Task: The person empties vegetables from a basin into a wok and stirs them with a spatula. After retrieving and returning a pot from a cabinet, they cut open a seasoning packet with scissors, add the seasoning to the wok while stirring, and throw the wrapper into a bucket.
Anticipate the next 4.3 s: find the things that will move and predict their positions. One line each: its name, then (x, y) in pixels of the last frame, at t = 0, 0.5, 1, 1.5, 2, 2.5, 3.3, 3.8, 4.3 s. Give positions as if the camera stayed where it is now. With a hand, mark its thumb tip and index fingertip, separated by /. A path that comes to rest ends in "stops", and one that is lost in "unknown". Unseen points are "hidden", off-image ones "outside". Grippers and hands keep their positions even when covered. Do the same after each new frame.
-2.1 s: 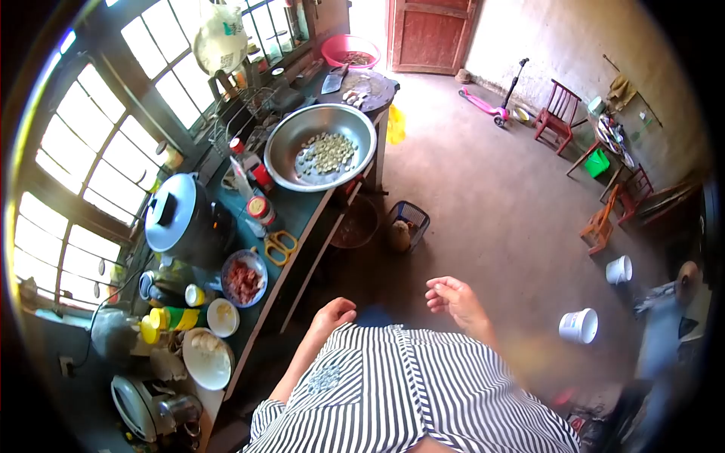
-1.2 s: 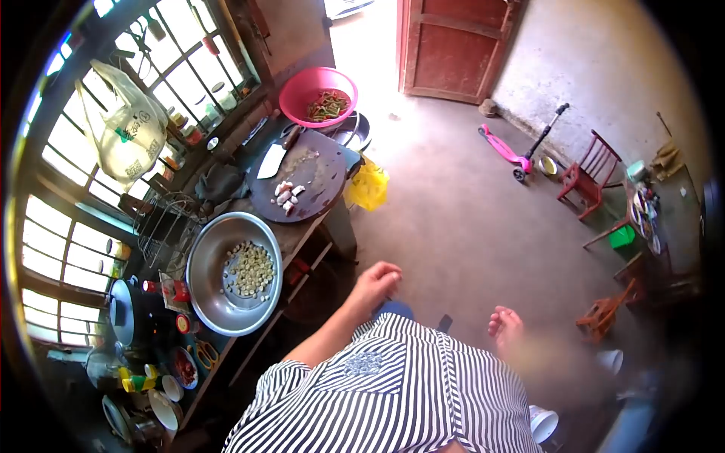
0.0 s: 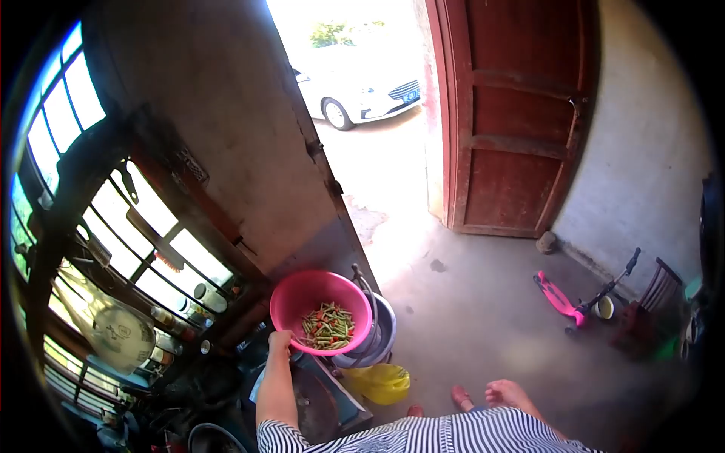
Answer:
pink plastic colander basin: (321, 313) (349, 373) outside hidden hidden hidden hidden hidden hidden
cut green beans with red pepper pieces: (326, 326) (368, 370) outside hidden hidden hidden hidden hidden hidden
left hand: (295, 334)/(291, 335) (340, 430)/(335, 422) outside unknown
right hand: (493, 385)/(489, 386) (451, 341)/(439, 343) outside unknown

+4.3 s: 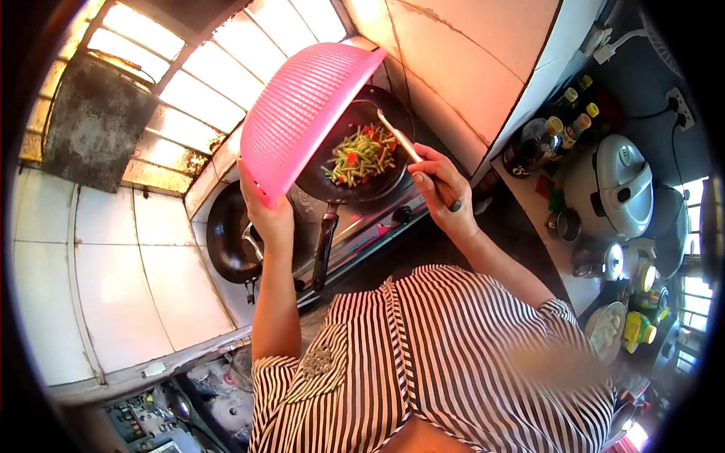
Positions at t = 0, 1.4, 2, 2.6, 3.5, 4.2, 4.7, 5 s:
pink plastic colander basin: (304, 119) (212, 238) (212, 258) (216, 264) (215, 260) (211, 271) stops
cut green beans with red pepper pieces: (361, 156) (320, 172) (320, 169) (326, 155) (309, 164) (305, 183) (323, 168) (332, 162)
metal spatula with dark handle: (410, 149) (395, 155) (388, 109) (371, 85) (363, 122) (338, 133) (373, 93) (381, 106)
left hand: (271, 183)/(242, 161) (256, 300)/(242, 288) (260, 314)/(245, 299) (263, 318)/(256, 307) (259, 314)/(251, 300) (257, 321)/(250, 309) stops
right hand: (417, 176)/(414, 170) (404, 153)/(404, 154) (357, 90)/(365, 93) (369, 76)/(365, 76) (359, 122)/(353, 123) (342, 122)/(329, 125) (356, 88)/(354, 90) (375, 82)/(374, 86)

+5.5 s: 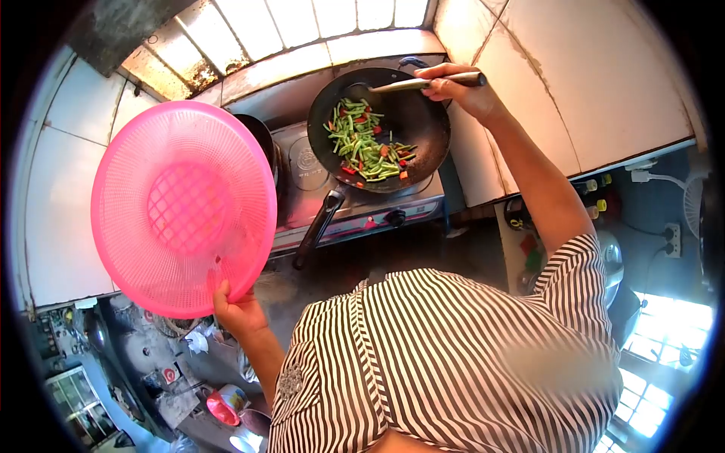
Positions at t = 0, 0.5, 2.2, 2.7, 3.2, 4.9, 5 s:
pink plastic colander basin: (183, 208) (189, 199) (211, 150) (435, 185) (544, 375) outside outside
cut green beans with red pepper pieces: (365, 143) (364, 165) (406, 155) hidden hidden hidden hidden
metal spatula with dark handle: (408, 85) (430, 165) (392, 170) hidden hidden hidden hidden
black power plug with cord: hidden hidden (669, 257) (669, 257) hidden (653, 195) (655, 198)
left hand: (223, 283)/(216, 268) (223, 271)/(217, 254) (234, 252)/(228, 231) (349, 283)/(349, 283) (486, 381)/(506, 355) (657, 208)/(660, 200) (659, 211)/(662, 203)
right hand: (433, 83)/(423, 78) (486, 186)/(457, 181) (386, 219)/(379, 206) (445, 332)/(448, 293) (500, 417)/(503, 399) (432, 444)/(434, 438) (433, 443)/(436, 437)

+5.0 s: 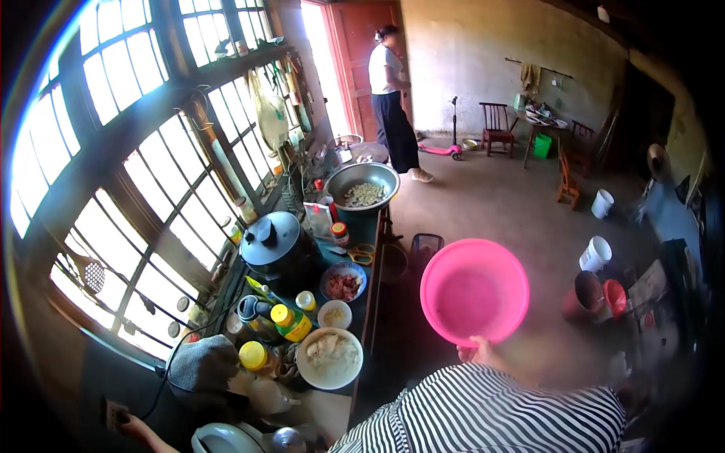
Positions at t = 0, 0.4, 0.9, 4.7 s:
left hand: (120, 412)/(114, 412) (127, 425)/(119, 424) (135, 414)/(129, 413) (181, 354)/(167, 349)

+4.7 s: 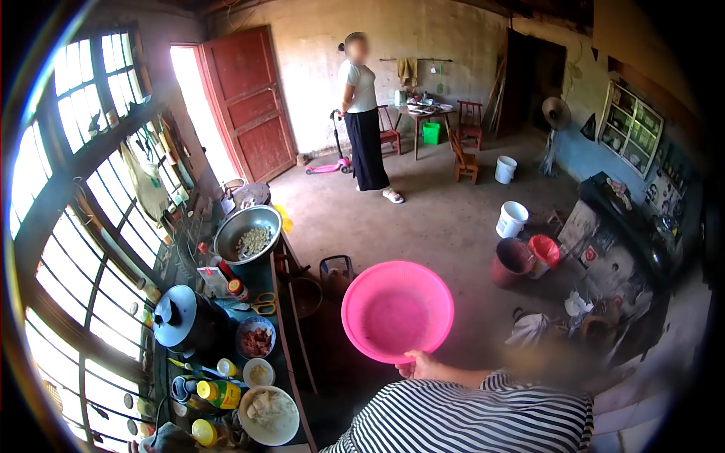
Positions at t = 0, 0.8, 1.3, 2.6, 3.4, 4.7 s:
pink plastic colander basin: (398, 311) (416, 311) (414, 313) (395, 293) (347, 211) (321, 168)
left hand: (144, 450)/(132, 449) (234, 411)/(221, 398) (300, 408)/(294, 399) (314, 406)/(309, 402) (304, 286)/(302, 286) (306, 173)/(305, 176)
right hand: (405, 352)/(400, 358) (419, 352)/(413, 355) (419, 353)/(413, 358) (402, 326)/(399, 331) (357, 236)/(356, 240) (336, 170)/(337, 175)

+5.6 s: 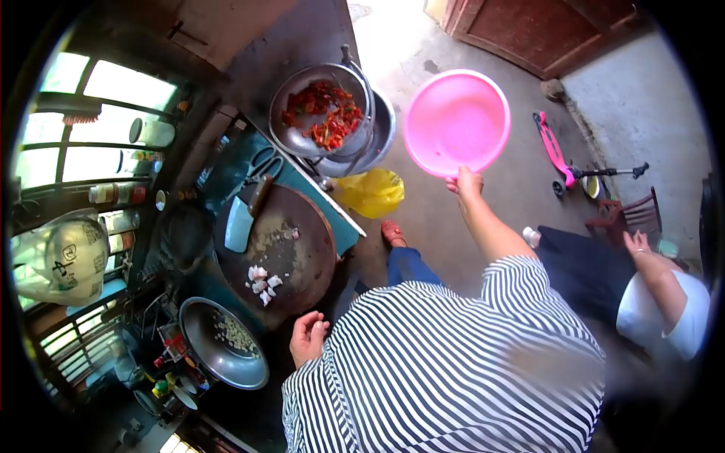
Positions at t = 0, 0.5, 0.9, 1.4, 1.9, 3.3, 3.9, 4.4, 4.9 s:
pink plastic colander basin: (457, 123) (459, 136) (454, 94) (439, 89) (402, 75) (306, 130) (306, 130) hidden hidden
metal mesh strainer of chopped red peppers: (321, 111) (321, 111) (321, 111) (319, 111) (342, 88) hidden hidden hidden hidden
left hand: (319, 325)/(317, 315) (324, 316)/(323, 306) (322, 316)/(320, 307) (332, 149)/(339, 161) (339, 143)/(343, 138) (314, 413)/(310, 404) outside outside outside
right hand: (461, 164)/(454, 170) (462, 187)/(455, 191) (459, 151)/(450, 157) (459, 147)/(455, 150) (422, 138)/(418, 143) (363, 301)/(366, 301) (311, 401)/(311, 398) (254, 424)/(255, 422) outside

